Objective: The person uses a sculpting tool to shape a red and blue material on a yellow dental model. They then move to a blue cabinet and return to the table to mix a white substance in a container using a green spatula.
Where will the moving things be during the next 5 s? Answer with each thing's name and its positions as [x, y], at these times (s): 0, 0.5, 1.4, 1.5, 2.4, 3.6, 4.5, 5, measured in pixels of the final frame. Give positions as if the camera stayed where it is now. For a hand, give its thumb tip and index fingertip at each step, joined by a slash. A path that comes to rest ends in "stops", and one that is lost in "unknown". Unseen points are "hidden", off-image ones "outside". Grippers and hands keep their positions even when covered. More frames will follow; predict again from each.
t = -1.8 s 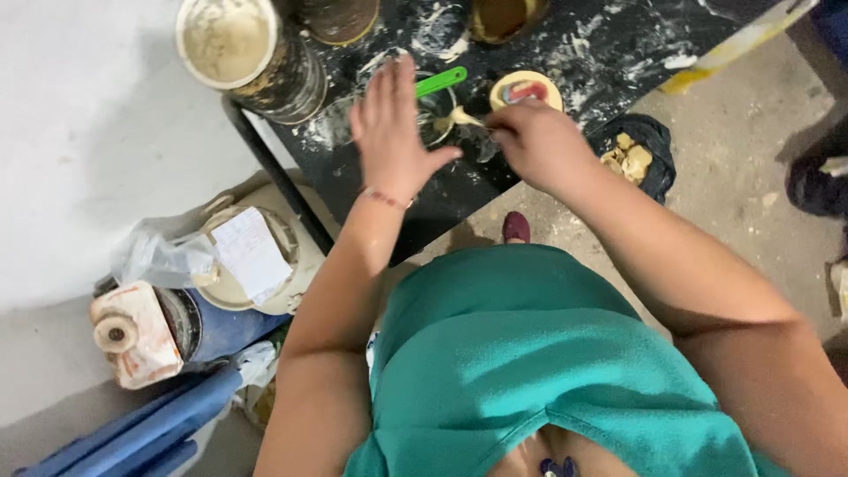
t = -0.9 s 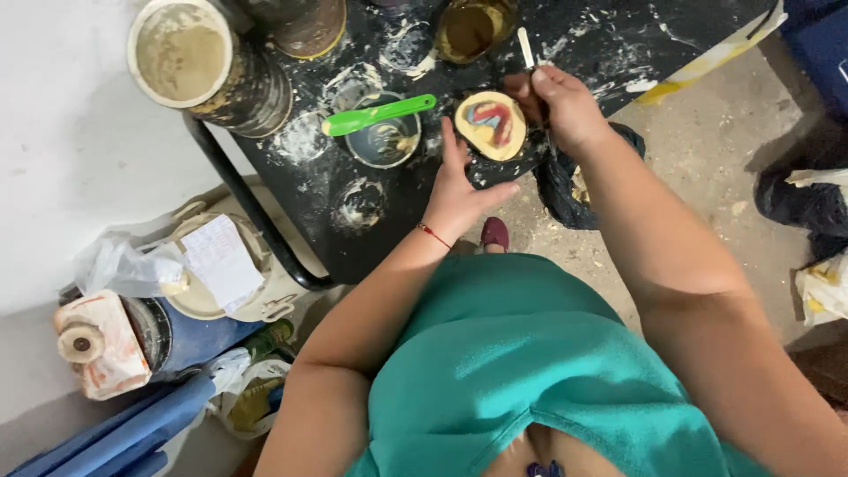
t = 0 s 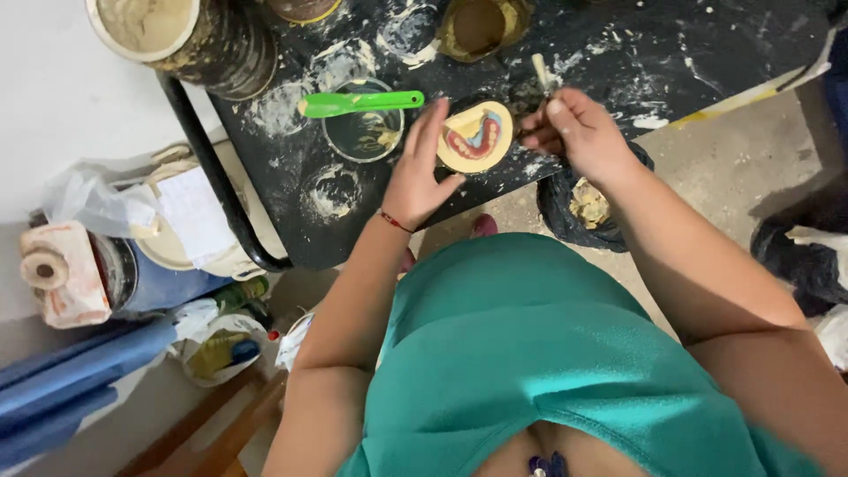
small metal sculpting tool: [549, 93] [511, 116] [502, 121] [502, 121] [537, 94] [502, 121] [545, 128] [536, 147]
left hand: [461, 178]/[441, 99] [452, 182]/[462, 150] [442, 193]/[463, 150] [434, 189]/[463, 151] [434, 190]/[437, 140] [432, 187]/[465, 156] [448, 191]/[461, 151] [453, 193]/[471, 160]
right hand: [551, 101]/[541, 117] [491, 133]/[489, 125] [488, 136]/[494, 114] [488, 136]/[494, 116] [518, 109]/[515, 104] [490, 136]/[495, 120] [546, 135]/[546, 124] [545, 145]/[539, 141]

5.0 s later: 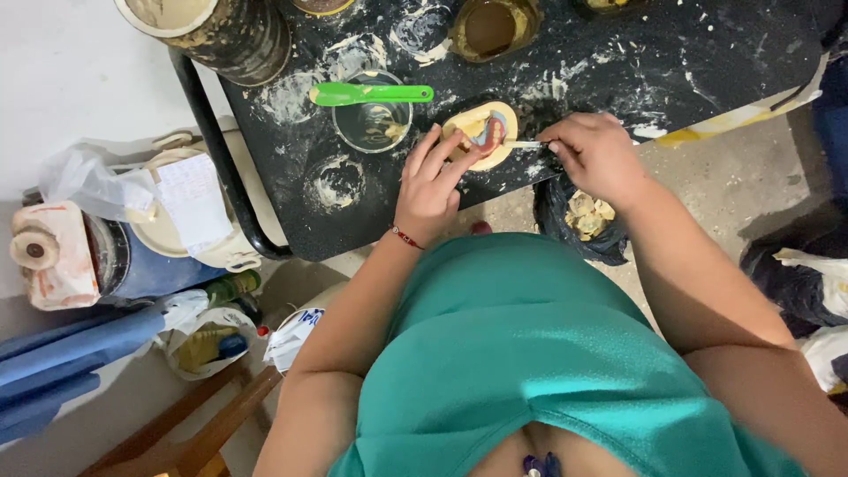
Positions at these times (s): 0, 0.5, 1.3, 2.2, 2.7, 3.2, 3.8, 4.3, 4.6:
small metal sculpting tool: [541, 144] [536, 140] [544, 114] [527, 178] [406, 137] [534, 118] [530, 158] [517, 186] [489, 187]
left hand: [459, 184]/[478, 153] [446, 181]/[476, 154] [447, 179]/[475, 155] [439, 187]/[466, 158] [403, 142]/[387, 54] [424, 155]/[383, 58] [468, 174]/[475, 99] [482, 184]/[477, 109] [432, 178]/[407, 108]
right hand: [550, 144]/[544, 139] [546, 141]/[544, 136] [551, 121]/[547, 112] [535, 182]/[533, 176] [426, 147]/[414, 134] [542, 132]/[547, 116] [536, 165]/[533, 153] [523, 189]/[519, 180] [496, 187]/[490, 184]

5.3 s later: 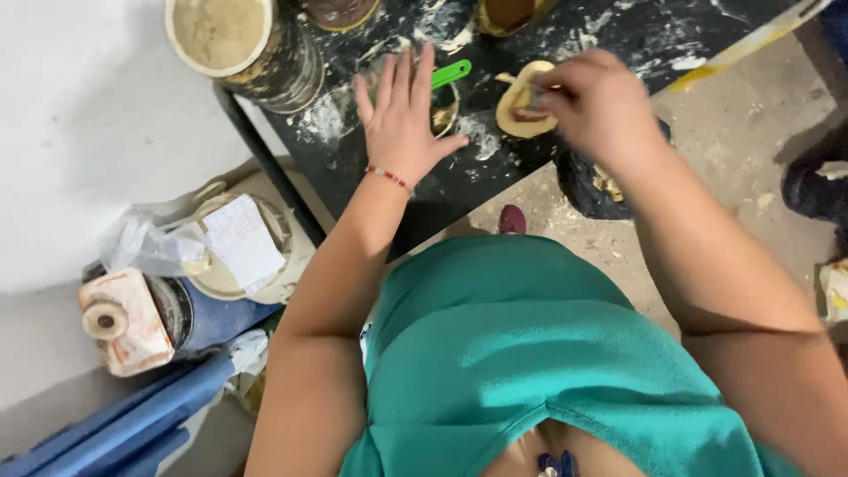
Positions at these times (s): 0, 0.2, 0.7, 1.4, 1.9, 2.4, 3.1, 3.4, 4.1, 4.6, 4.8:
small metal sculpting tool: [533, 87] [579, 132] [568, 140] [587, 120] [584, 90] [592, 132] [524, 130] [455, 129] [571, 142] [584, 134] [589, 131]
yellow dental model with red and blue material: [529, 99] [529, 99] [529, 99] [529, 99] [533, 99] [551, 96] stops
left hand: [468, 137]/[426, 48] [490, 169]/[484, 114] [493, 186]/[492, 151] [491, 179]/[492, 147] [514, 145]/[513, 69] [560, 142]/[546, 73] [454, 147]/[402, 60] [443, 123]/[416, 48] [504, 197]/[503, 156] [500, 189]/[500, 155] [500, 187]/[500, 155]
right hand: [547, 97]/[537, 78] [578, 149]/[581, 133] [568, 149]/[569, 133] [591, 129]/[590, 115] [595, 100]/[587, 85] [599, 146]/[595, 127] [531, 139]/[524, 127] [482, 136]/[477, 130] [579, 155]/[576, 138] [591, 142]/[590, 128] [594, 139]/[592, 126]

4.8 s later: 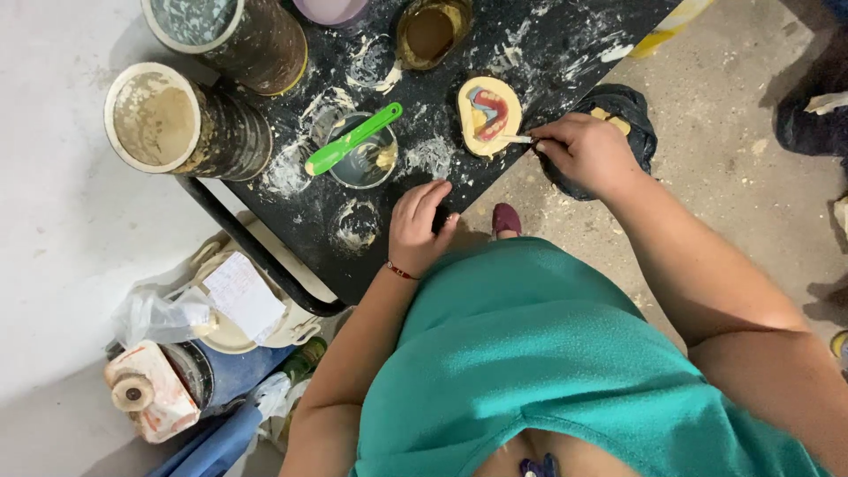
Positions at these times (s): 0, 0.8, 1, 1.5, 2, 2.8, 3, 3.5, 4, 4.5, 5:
small metal sculpting tool: [534, 140] [555, 95] [546, 92] [520, 62] [517, 98] [546, 133] [534, 147] [520, 133] [514, 150] [527, 132] [530, 139]
left hand: [457, 213]/[449, 184] [472, 194]/[454, 152] [502, 178]/[448, 101] [487, 186]/[438, 128] [450, 144]/[456, 70] [502, 148]/[465, 88] [502, 157]/[460, 95] [469, 209]/[446, 158] [467, 217]/[447, 173] [467, 221]/[451, 182] [468, 222]/[457, 185]
right hand: [540, 147]/[536, 135] [556, 107]/[553, 111] [545, 98]/[546, 104] [525, 70]/[523, 59] [529, 101]/[519, 88] [559, 143]/[549, 130] [542, 154]/[535, 143] [537, 140]/[524, 137] [527, 161]/[516, 146] [539, 144]/[531, 131] [543, 148]/[535, 136]

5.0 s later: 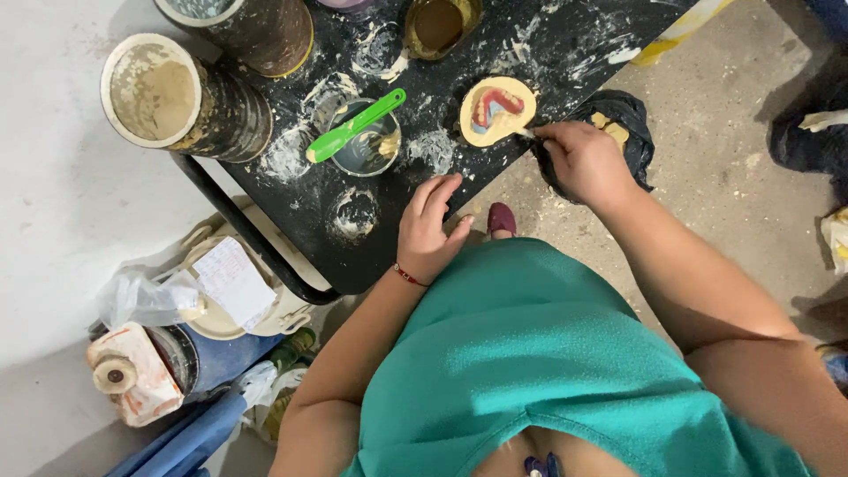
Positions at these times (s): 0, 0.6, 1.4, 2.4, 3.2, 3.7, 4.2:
small metal sculpting tool: [534, 135] [523, 117] [381, 145] [520, 129] [521, 121] stops
left hand: [468, 215]/[460, 176] [460, 209]/[454, 174] [384, 177]/[331, 105] [450, 216]/[443, 179] stops
right hand: [546, 145]/[538, 133] [538, 132]/[530, 113] [415, 133]/[406, 145] [532, 150]/[525, 132] [538, 138]/[530, 125] [538, 129]/[532, 115] [534, 132]/[531, 119]

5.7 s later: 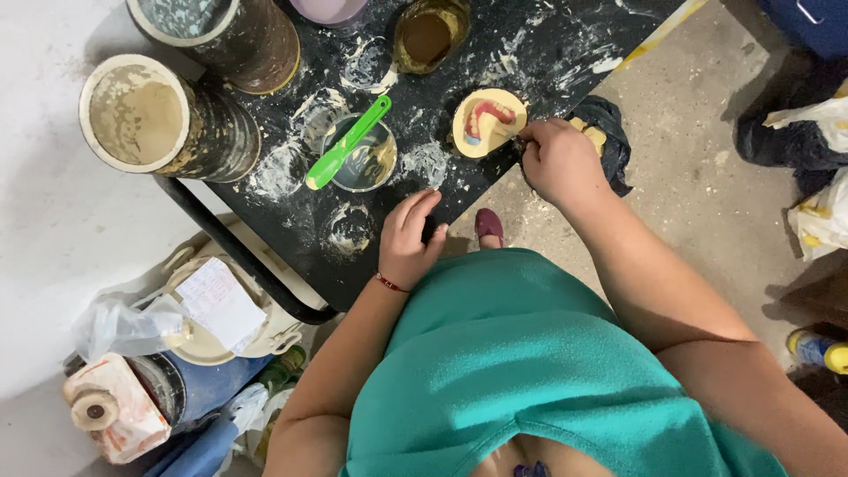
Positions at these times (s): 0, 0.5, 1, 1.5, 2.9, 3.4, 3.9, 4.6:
small metal sculpting tool: [518, 135] [524, 139] [517, 136] [519, 140] [539, 140] [511, 150] [385, 137] [423, 152]
left hand: [445, 223]/[439, 193] [445, 221]/[440, 191] [444, 223]/[439, 192] [443, 222]/[438, 192] [443, 223]/[438, 194] [440, 228]/[437, 201] [393, 190]/[336, 118] [387, 198]/[323, 155]
right hand: [531, 147]/[525, 136] [537, 152]/[531, 138] [530, 149]/[522, 136] [535, 153]/[529, 140] [552, 158]/[544, 143] [519, 163]/[508, 146] [400, 134]/[395, 130] [442, 147]/[427, 142]

